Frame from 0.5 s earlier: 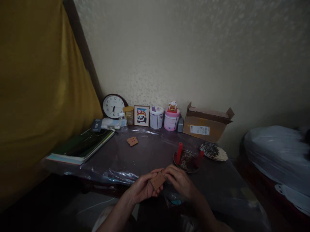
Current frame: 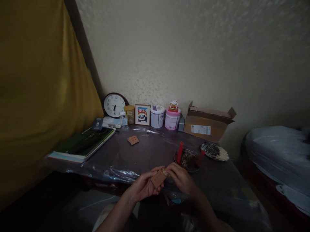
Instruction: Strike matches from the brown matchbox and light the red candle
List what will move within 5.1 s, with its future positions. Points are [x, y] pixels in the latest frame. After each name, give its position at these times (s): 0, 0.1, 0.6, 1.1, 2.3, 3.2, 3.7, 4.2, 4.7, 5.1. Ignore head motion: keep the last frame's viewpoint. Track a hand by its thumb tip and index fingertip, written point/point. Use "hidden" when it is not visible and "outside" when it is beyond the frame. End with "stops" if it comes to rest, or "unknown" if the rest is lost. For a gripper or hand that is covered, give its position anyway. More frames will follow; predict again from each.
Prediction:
brown matchbox: [158, 179] [159, 179] [159, 178] [159, 175] [158, 170] [159, 168] [160, 167] [156, 164] stops
wooden matchstick: hidden hidden [167, 167] [172, 164] [165, 157] hidden hidden [172, 160] stops
left hand: [156, 172]/[164, 168] [156, 172]/[164, 167] [156, 172]/[164, 165] [155, 170]/[161, 161] [155, 167]/[159, 158] [154, 165]/[158, 159] [159, 174]/[160, 161] [154, 166]/[156, 160] stops
right hand: [167, 170]/[165, 175] [168, 169]/[166, 173] [166, 168]/[167, 170] [176, 161]/[177, 163] [162, 179]/[162, 161] [164, 174]/[164, 161] [165, 172]/[165, 161] [178, 161]/[178, 159] stops

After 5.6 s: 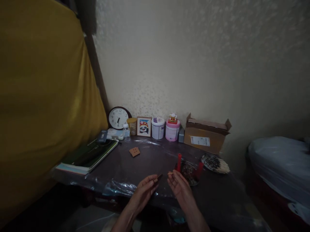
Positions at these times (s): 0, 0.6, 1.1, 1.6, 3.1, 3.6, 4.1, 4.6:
brown matchbox: [158, 179] [158, 189] [163, 184] [163, 184] [163, 187] [163, 189] [158, 191] [158, 192]
wooden matchstick: [171, 173] [172, 175] [171, 178] [174, 188] [181, 180] [181, 178] [185, 177] [186, 175]
left hand: [153, 181]/[156, 177] [151, 192]/[155, 186] [159, 188]/[160, 183] [159, 187]/[159, 182] [159, 190]/[159, 185] [157, 192]/[158, 187] [152, 194]/[152, 189] [152, 195]/[153, 190]
right hand: [175, 174]/[174, 172] [177, 175]/[175, 174] [176, 187]/[172, 183] [179, 193]/[175, 188] [188, 189]/[184, 184] [189, 183]/[187, 180] [192, 179]/[190, 179] [191, 179]/[189, 177]

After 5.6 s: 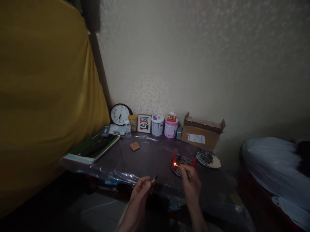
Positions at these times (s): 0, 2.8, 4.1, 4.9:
brown matchbox: [154, 180] hidden [154, 161] [156, 156]
wooden matchstick: [178, 166] [182, 156] [180, 150] [180, 149]
right hand: [182, 168]/[181, 167] [186, 160]/[186, 159] [184, 153]/[184, 152] [184, 152]/[184, 152]

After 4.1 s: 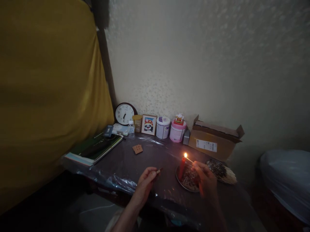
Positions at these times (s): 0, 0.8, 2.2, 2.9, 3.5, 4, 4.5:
brown matchbox: [158, 171] [160, 165] [157, 166] stops
left hand: [155, 172]/[156, 170] [157, 165]/[158, 163] [154, 167]/[155, 165] stops

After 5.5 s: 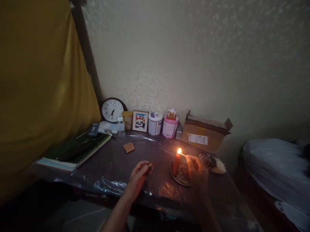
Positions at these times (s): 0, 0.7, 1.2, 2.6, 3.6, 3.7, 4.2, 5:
brown matchbox: [150, 165] [147, 163] [141, 161] [145, 163] [146, 164] [147, 163] [147, 164] [157, 182]
wooden matchstick: [183, 154] [177, 164] [179, 180] [242, 169] [220, 168] [220, 168] hidden hidden
left hand: [147, 166]/[148, 164] [144, 164]/[145, 162] [138, 164]/[140, 161] [140, 164]/[142, 161] [142, 164]/[145, 162] [143, 164]/[145, 162] [143, 165]/[145, 162] [157, 189]/[157, 180]
right hand: [189, 157]/[186, 158] [185, 164]/[185, 168] [184, 179]/[186, 186] [240, 174]/[232, 176] [222, 169]/[220, 171] [221, 169]/[219, 171] [234, 170]/[232, 171] [160, 189]/[160, 185]

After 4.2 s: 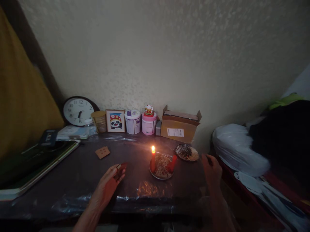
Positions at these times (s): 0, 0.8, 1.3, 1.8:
brown matchbox: [121, 167] [132, 184] stops
left hand: [117, 169]/[120, 165] [131, 192]/[132, 181] stops
right hand: [203, 155]/[202, 156] [135, 191]/[136, 185] stops

